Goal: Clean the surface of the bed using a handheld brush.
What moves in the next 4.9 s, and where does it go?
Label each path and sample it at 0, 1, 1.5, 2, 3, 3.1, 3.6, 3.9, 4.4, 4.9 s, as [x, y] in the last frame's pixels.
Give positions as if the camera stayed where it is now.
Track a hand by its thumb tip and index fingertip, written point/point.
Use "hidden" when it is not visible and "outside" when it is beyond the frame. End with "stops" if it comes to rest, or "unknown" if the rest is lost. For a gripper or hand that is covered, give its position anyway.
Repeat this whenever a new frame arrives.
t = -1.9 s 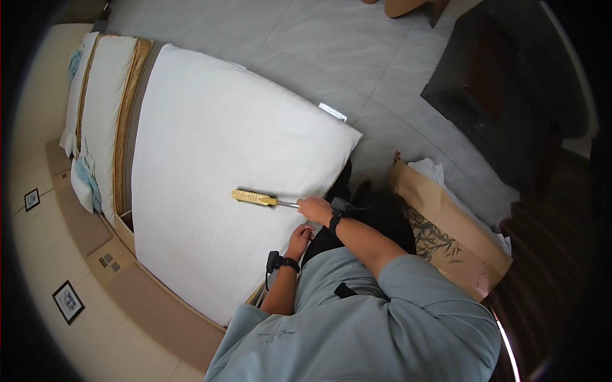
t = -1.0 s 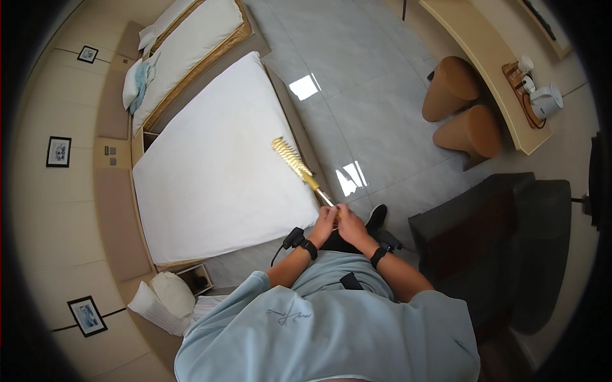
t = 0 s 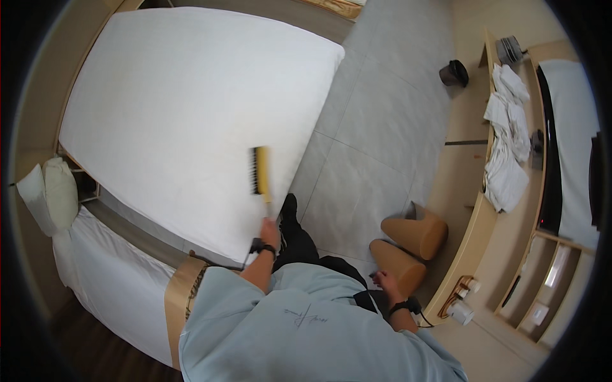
yellow brush with black bristles: [264, 185] [351, 85] [242, 116] [317, 30] [265, 52] [249, 77] outside [219, 48] [218, 3] [200, 59]
left hand: [269, 220]/[268, 221] [350, 116]/[348, 122] [274, 121]/[280, 124] [337, 54]/[338, 59] [300, 56]/[303, 57] [282, 69]/[285, 73] [297, 8]/[297, 13] [251, 40]/[255, 45] [243, 1]/[246, 5] [224, 40]/[228, 39]
right hand: [376, 274]/[374, 275] [431, 146]/[428, 150] [429, 99]/[425, 102] [422, 60]/[420, 64] [395, 7]/[394, 10] outside/[389, 0] outside outside outside outside

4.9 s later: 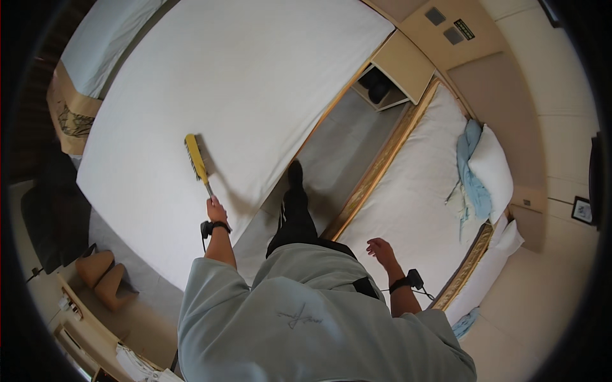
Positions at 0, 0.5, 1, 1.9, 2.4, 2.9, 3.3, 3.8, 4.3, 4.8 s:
yellow brush with black bristles: [200, 167] [299, 122] [249, 150] [270, 114] [383, 46] [328, 76] [399, 58] [389, 86] [326, 53] [391, 28]
left hand: [217, 197]/[220, 201] [297, 170]/[300, 174] [281, 181]/[287, 179] [315, 203]/[314, 208] [311, 210]/[309, 213] [301, 201]/[299, 202] [287, 207]/[286, 208] [296, 190]/[299, 188] [288, 207]/[290, 207] [326, 138]/[327, 139]
right hand: [372, 244]/[369, 245] [366, 181]/[364, 184] [295, 156]/[299, 157] [311, 120]/[314, 121] [389, 70]/[389, 75] [358, 98]/[359, 104] [401, 83]/[401, 88] [407, 116]/[406, 124] [352, 77]/[354, 84] [409, 53]/[410, 56]

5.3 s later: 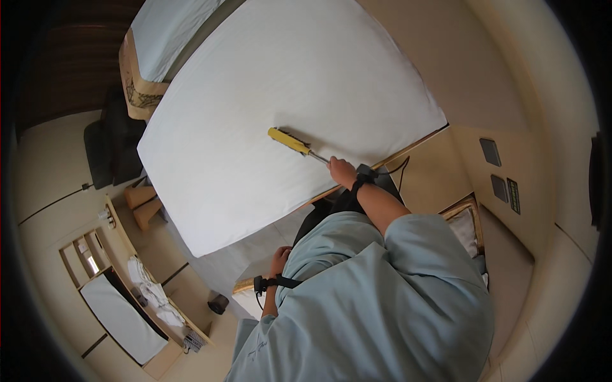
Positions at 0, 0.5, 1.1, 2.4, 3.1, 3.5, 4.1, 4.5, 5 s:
yellow brush with black bristles: [298, 146] [383, 75] [320, 77] [361, 122] [417, 111] [240, 153] [340, 22] [237, 59] [313, 10]
left hand: [286, 251]/[289, 249] [300, 252]/[303, 250] [323, 265]/[327, 262] [316, 251]/[318, 249] [317, 267]/[321, 265] [325, 278]/[329, 275] [329, 258]/[333, 256] [326, 257]/[330, 254] [331, 253]/[334, 252]
right hand: [333, 164]/[337, 163] [399, 117]/[402, 118] [349, 99]/[351, 100] [391, 160]/[394, 160] [421, 153]/[424, 153] [274, 164]/[279, 161] [354, 48]/[359, 50] [265, 68]/[267, 67] [337, 36]/[341, 31]

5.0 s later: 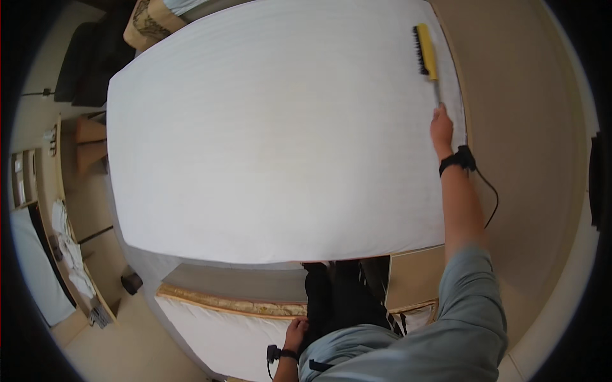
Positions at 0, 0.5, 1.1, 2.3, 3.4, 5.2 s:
yellow brush with black bristles: [430, 65] [415, 154] [437, 276] [426, 276] [415, 284] [427, 274]
left hand: [303, 322]/[307, 322] [290, 325]/[294, 322] [267, 313]/[271, 310] [254, 324]/[254, 320] [232, 311]/[234, 308] [255, 304]/[257, 302]
right hand: [435, 111]/[439, 107] [414, 208]/[417, 200] [417, 314]/[415, 315] [401, 305]/[404, 306] [369, 307]/[372, 302] [398, 317]/[397, 314]

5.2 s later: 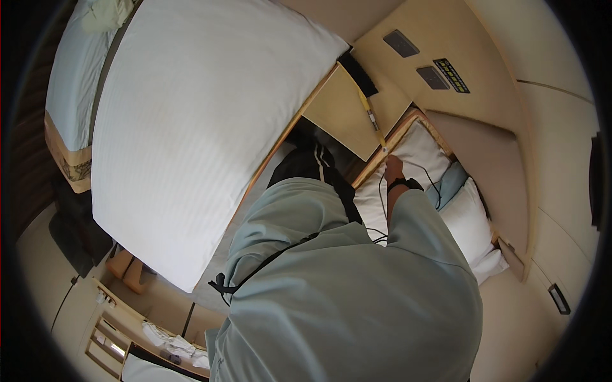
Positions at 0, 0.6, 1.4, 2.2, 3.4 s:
yellow brush with black bristles: [365, 99] [351, 94] hidden hidden hidden
left hand: [244, 241]/[247, 239] [261, 249]/[263, 244] [303, 273]/[303, 268] [255, 308]/[254, 305] [180, 322]/[181, 321]
right hand: [391, 157]/[388, 156] [304, 127]/[307, 132] [223, 228]/[226, 225] [187, 278]/[189, 275] [174, 294]/[176, 294]

